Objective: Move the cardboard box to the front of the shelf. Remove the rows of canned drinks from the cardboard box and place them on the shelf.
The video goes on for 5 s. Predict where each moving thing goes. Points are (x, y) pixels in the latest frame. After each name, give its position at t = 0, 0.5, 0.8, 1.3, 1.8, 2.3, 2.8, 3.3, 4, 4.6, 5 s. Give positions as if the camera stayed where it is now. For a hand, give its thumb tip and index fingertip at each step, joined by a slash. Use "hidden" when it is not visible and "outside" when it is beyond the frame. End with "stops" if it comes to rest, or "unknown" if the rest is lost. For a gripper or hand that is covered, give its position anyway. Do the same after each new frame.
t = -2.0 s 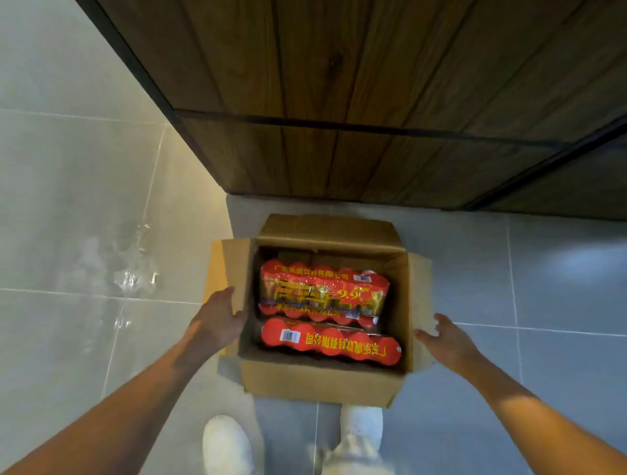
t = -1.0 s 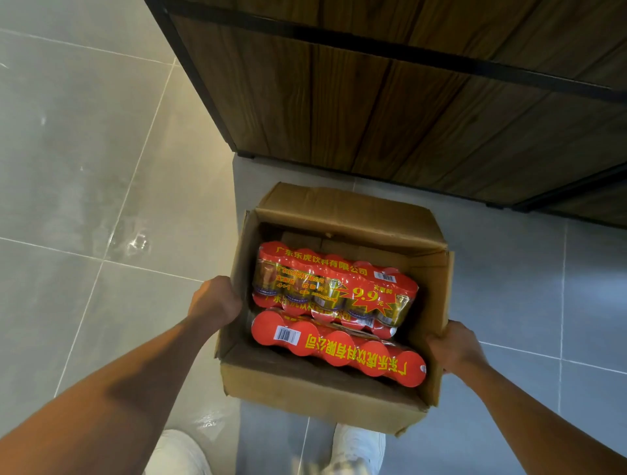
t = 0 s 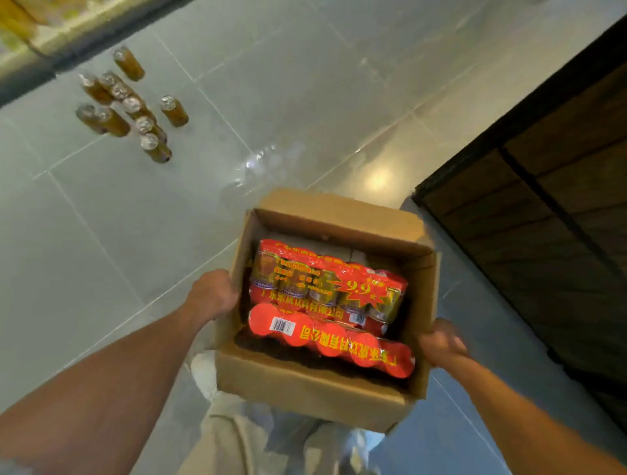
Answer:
open cardboard box: (328, 309) (56, 257) outside outside outside outside outside outside outside outside outside
red shrink-wrapped row of cans: (331, 341) (132, 289) (20, 257) outside outside outside outside outside outside outside outside
red shrink-wrapped row of cans: (327, 283) (112, 226) outside outside outside outside outside outside outside outside outside
left hand: (232, 291)/(226, 292) outside outside outside outside outside outside outside outside outside outside
right hand: (418, 336)/(422, 344) (240, 232)/(249, 242) (112, 177)/(130, 181) outside outside outside outside outside outside outside outside

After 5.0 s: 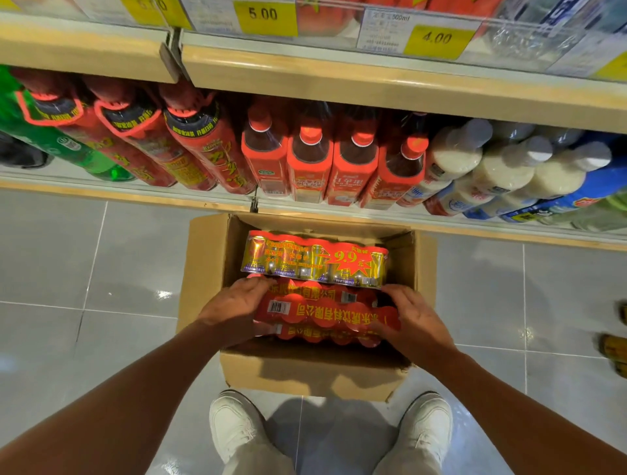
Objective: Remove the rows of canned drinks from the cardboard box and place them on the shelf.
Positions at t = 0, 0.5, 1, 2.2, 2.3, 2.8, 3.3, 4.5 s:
left hand: (280, 324)/(274, 274) (279, 318)/(282, 277) (269, 328)/(273, 289) unknown
right hand: (369, 322)/(382, 285) (363, 340)/(365, 303) (380, 335)/(378, 303) unknown

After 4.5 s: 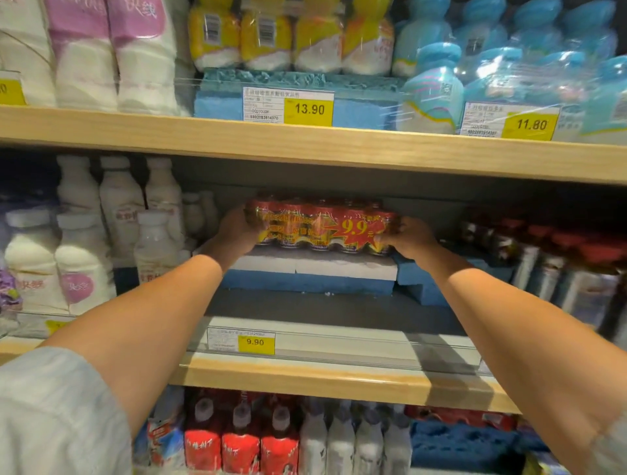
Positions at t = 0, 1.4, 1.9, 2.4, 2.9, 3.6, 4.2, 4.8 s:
left hand: (268, 219)/(259, 213) (265, 224)/(257, 215) (266, 221)/(260, 213) (248, 247)/(225, 260) (182, 282)/(160, 214) outside outside outside
right hand: (371, 239)/(384, 233) (362, 240)/(372, 232) (346, 235)/(362, 232) (339, 245)/(368, 260) (246, 292)/(330, 240) outside outside outside

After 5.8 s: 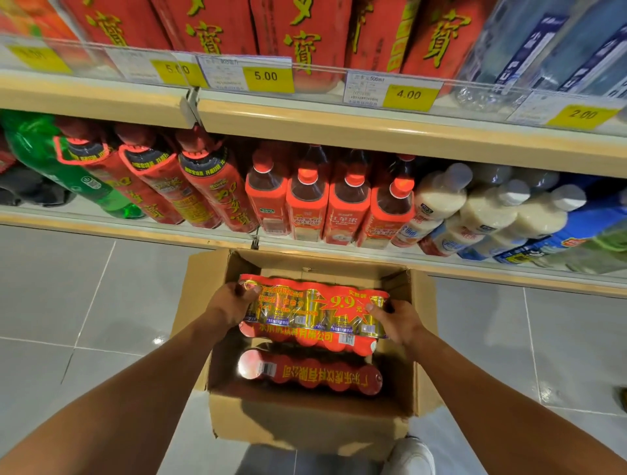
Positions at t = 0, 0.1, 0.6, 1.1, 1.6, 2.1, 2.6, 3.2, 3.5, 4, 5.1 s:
left hand: (259, 285)/(250, 294) (254, 289)/(248, 300) (170, 253)/(151, 284) unknown
right hand: (364, 304)/(368, 311) (365, 306)/(370, 314) (441, 289)/(498, 329) unknown

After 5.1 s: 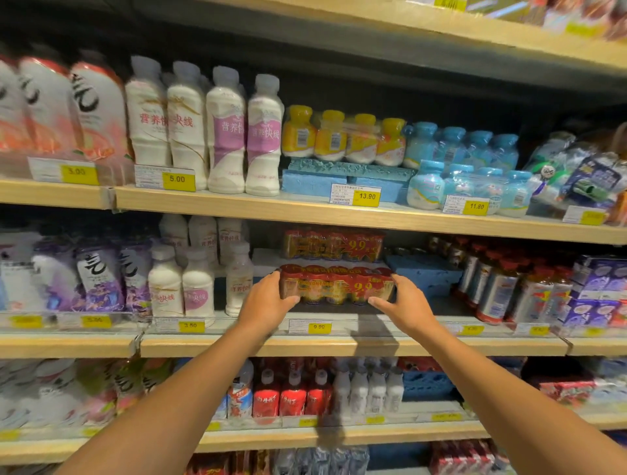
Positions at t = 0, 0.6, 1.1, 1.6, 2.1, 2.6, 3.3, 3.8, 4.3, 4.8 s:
red shrink-wrapped row of cans: outside outside outside outside outside outside outside outside outside (198, 420)
left hand: (299, 293)/(283, 273) (248, 390)/(238, 328) outside/(198, 443) outside outside outside outside outside outside (113, 431)/(104, 384)
right hand: (368, 299)/(389, 279) (287, 391)/(319, 336) outside/(262, 433) outside outside outside outside outside outside (286, 420)/(305, 391)

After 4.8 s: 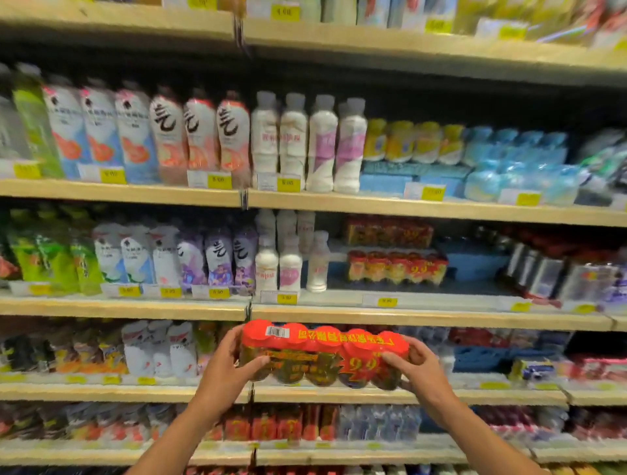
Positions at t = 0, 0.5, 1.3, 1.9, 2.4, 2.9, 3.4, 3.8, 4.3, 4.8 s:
red shrink-wrapped row of cans: (324, 355) (381, 304) (405, 245) (401, 243) stops
left hand: (269, 359)/(257, 329) (331, 304)/(315, 282) (355, 254)/(349, 251) (370, 237)/(351, 230) (369, 240)/(347, 231) (364, 242)/(347, 232) (366, 246)/(340, 234) (369, 256)/(363, 260) (378, 294)/(349, 263) (332, 417)/(317, 374)
right hand: (382, 360)/(392, 342) (440, 313)/(451, 295) (450, 252)/(453, 248) (437, 244)/(442, 238) (433, 246)/(439, 241) (432, 248)/(441, 242) (430, 250)/(443, 244) (441, 256)/(462, 252) (422, 294)/(453, 272) (359, 407)/(371, 375)

